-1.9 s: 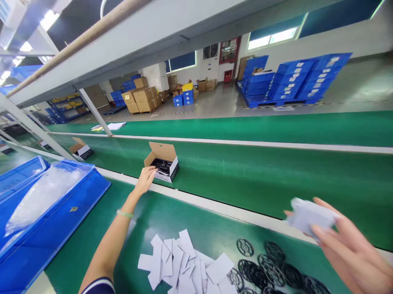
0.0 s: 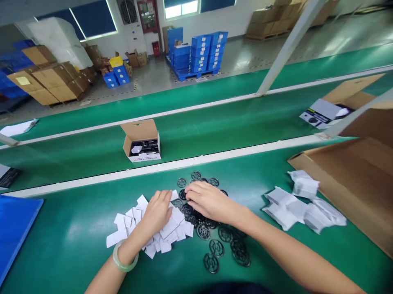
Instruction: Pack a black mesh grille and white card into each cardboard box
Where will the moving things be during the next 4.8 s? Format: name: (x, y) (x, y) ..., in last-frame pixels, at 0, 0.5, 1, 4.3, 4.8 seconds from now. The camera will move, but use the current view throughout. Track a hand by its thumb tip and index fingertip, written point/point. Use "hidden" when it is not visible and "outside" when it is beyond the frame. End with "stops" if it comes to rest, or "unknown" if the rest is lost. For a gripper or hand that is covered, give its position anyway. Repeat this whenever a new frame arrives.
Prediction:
white card: hidden (172, 192) (246, 251) hidden hidden
round black mesh grille: hidden (245, 235) (236, 240) hidden hidden
left hand: (169, 206)/(174, 192) (170, 194)/(168, 195) (237, 244)/(233, 251) (82, 161)/(80, 159) (82, 154)/(90, 155)
right hand: (189, 204)/(188, 204) (252, 233)/(242, 230) (262, 228)/(259, 228) unknown

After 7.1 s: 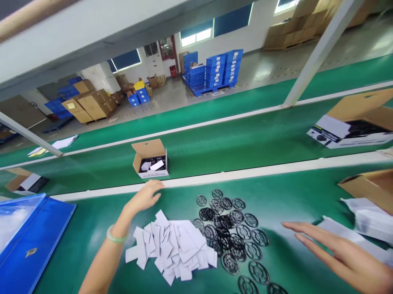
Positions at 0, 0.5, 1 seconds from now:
white card: hidden (153, 217) (221, 269)
left hand: (156, 192)/(164, 187) (154, 223)/(150, 224) (236, 265)/(231, 266)
right hand: (295, 239)/(280, 227) (254, 217)/(239, 204) (260, 226)/(254, 216)

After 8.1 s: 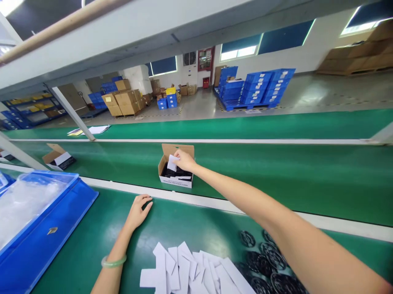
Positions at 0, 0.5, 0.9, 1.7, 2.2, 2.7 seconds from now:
white card: hidden hidden (199, 176) (220, 177) (250, 180) (250, 180)
small white pouch: (173, 163) (186, 170) stops
left hand: (151, 203)/(153, 200) (152, 202)/(154, 200) (151, 202)/(153, 199) (150, 201)/(152, 198) (225, 290)/(246, 279) outside
right hand: (175, 162)/(175, 159) (199, 179)/(196, 181) (203, 169)/(199, 171) (229, 178)/(225, 179) (278, 224)/(271, 225) outside/(328, 293)

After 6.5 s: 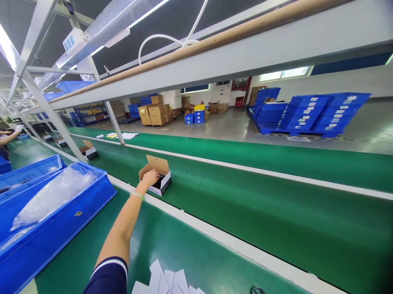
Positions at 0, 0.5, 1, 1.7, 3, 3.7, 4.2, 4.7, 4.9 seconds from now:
small white pouch: hidden hidden (244, 255) (176, 187) (327, 264) stops
white card: hidden hidden hidden hidden (203, 293) outside hidden hidden hidden
left hand: (160, 177)/(159, 177) (165, 180)/(167, 179) (167, 190)/(169, 187) (168, 200)/(171, 195) (211, 290)/(202, 283) outside unknown

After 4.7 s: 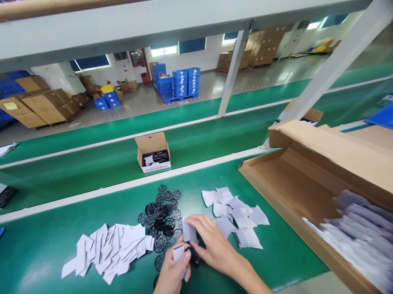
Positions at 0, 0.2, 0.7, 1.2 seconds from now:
white card: (179, 253) (177, 250) (188, 268) outside
round black mesh grille: (193, 256) (192, 251) (202, 272) outside
small white pouch: (189, 231) (185, 227) (181, 225) (182, 217)
left hand: (189, 251)/(193, 252) (188, 244)/(193, 242) (201, 267)/(206, 268) outside
right hand: (198, 237)/(187, 222) (197, 239)/(186, 222) (193, 227)/(187, 220) (186, 221)/(184, 209)

